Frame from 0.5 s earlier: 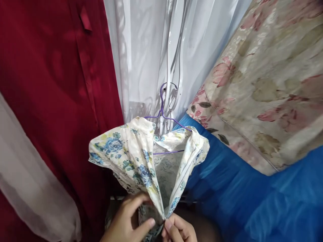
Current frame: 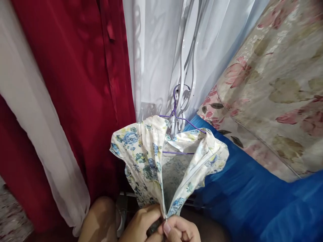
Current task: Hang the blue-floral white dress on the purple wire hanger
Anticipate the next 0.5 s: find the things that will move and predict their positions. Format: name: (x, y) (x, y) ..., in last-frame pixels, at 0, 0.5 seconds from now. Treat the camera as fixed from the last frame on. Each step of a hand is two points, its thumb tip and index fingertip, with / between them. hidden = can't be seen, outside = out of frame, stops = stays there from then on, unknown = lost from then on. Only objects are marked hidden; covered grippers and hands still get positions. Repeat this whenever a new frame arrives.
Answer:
blue-floral white dress: (161, 169) (166, 178)
left hand: (161, 224)/(169, 224) (172, 226)/(174, 224)

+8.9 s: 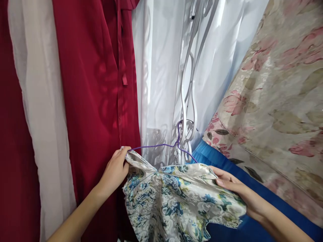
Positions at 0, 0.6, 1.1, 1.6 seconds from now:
blue-floral white dress: (174, 205) (179, 207) (191, 204) (191, 204)
left hand: (126, 160)/(132, 150) (134, 155)/(137, 163) (157, 143)/(161, 136) (142, 159)/(143, 162)
right hand: (214, 180)/(199, 166) (238, 187)/(227, 187) (236, 203)/(234, 216) (245, 198)/(240, 205)

